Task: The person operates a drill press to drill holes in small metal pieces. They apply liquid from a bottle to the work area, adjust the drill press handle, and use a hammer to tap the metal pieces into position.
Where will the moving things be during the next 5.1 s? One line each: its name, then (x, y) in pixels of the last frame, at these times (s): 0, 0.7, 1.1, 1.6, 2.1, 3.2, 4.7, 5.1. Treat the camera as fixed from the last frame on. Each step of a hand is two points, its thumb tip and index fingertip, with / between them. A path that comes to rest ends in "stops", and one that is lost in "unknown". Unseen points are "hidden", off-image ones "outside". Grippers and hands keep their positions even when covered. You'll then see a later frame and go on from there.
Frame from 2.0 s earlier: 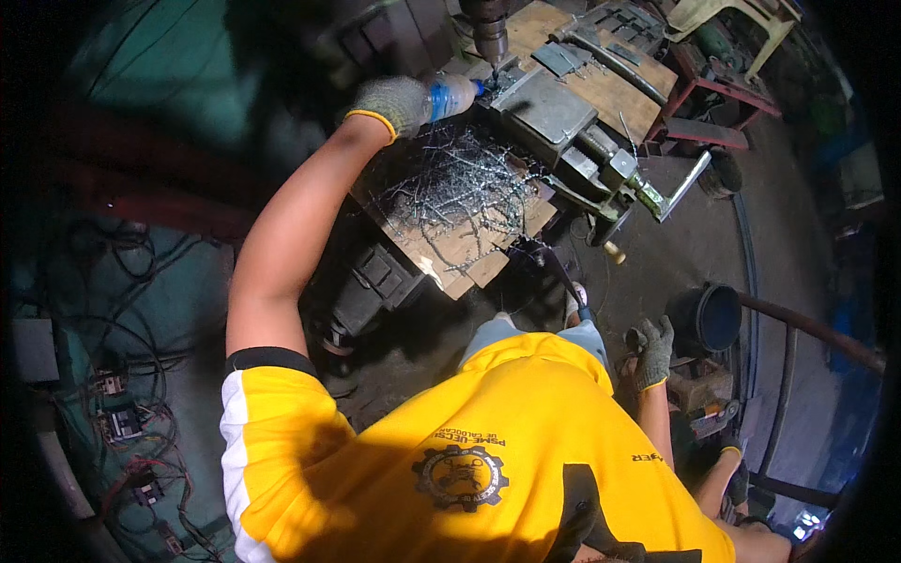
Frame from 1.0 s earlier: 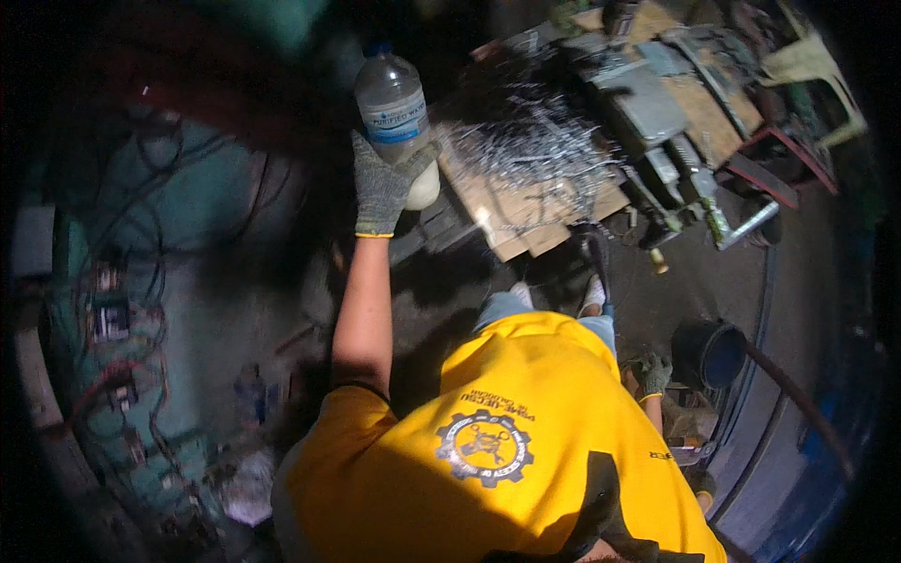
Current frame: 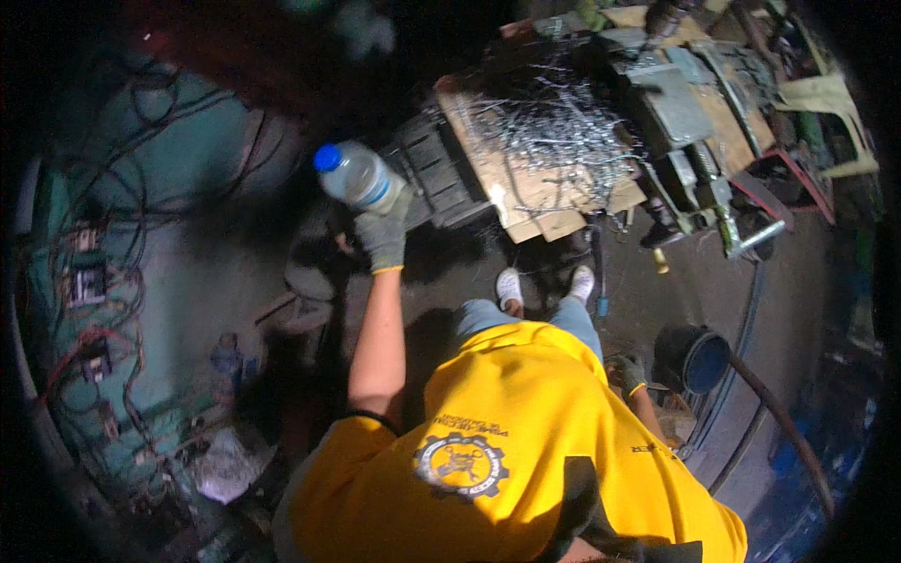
left hand: (410, 195)/(384, 191) (402, 190)/(367, 189) (400, 187)/(371, 190) (402, 185)/(378, 196) (400, 189)/(363, 189) (402, 189)/(361, 188) (404, 189)/(365, 193) (404, 189)/(368, 191)
right hand: (622, 359)/(618, 355) (605, 343)/(598, 346) (763, 250)/(765, 251) (751, 218)/(774, 208) (753, 220)/(767, 211) stops

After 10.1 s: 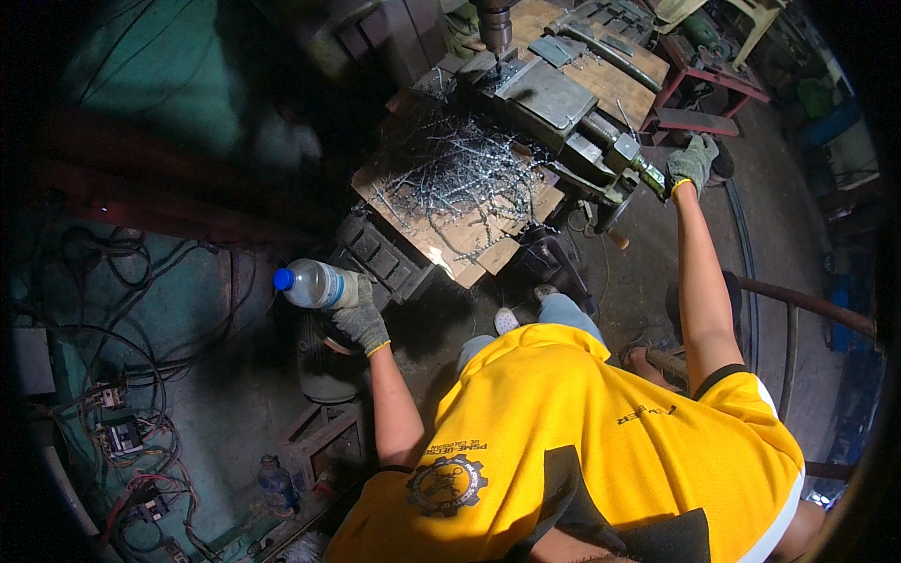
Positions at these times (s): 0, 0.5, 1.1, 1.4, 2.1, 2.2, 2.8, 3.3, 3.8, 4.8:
clear plastic bottle with blue cap: (324, 286) (324, 285) (419, 120) (436, 81) (437, 70) (436, 70) (438, 73) (435, 74) (415, 98) (327, 291)
left hand: (365, 276)/(331, 287) (365, 280)/(331, 294) (402, 148)/(395, 113) (410, 103)/(409, 79) (410, 73)/(412, 64) (408, 74)/(410, 66) (412, 76)/(410, 67) (414, 82)/(409, 70) (419, 142)/(391, 113) (368, 284)/(335, 297)

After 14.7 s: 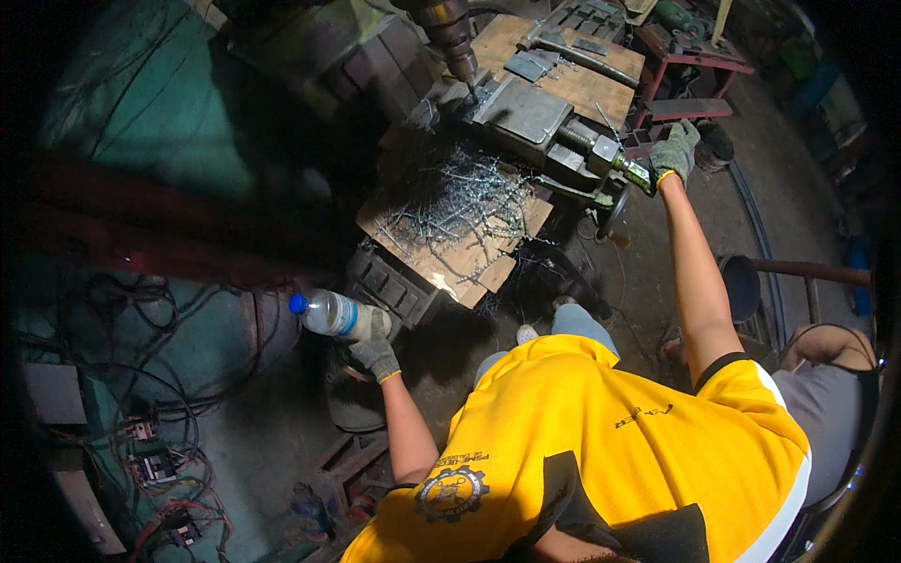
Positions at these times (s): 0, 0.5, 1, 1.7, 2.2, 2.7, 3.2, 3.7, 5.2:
clear plastic bottle with blue cap: (343, 317) (342, 317) (343, 271) (408, 119) (405, 112) (401, 111) (399, 111) (397, 121) (340, 327)
left hand: (378, 310)/(361, 329) (379, 312)/(357, 330) (377, 282)/(343, 275) (377, 134)/(382, 111) (376, 124)/(380, 99) (373, 121)/(377, 100) (370, 122)/(373, 101) (372, 152)/(366, 115) (500, 343)/(464, 350)
right hand: (670, 131)/(676, 122) (666, 136)/(672, 124) (666, 133)/(673, 122) (667, 132)/(676, 120) (668, 135)/(675, 122) (665, 139)/(674, 123) (667, 136)/(676, 122) (666, 139)/(674, 122) outside

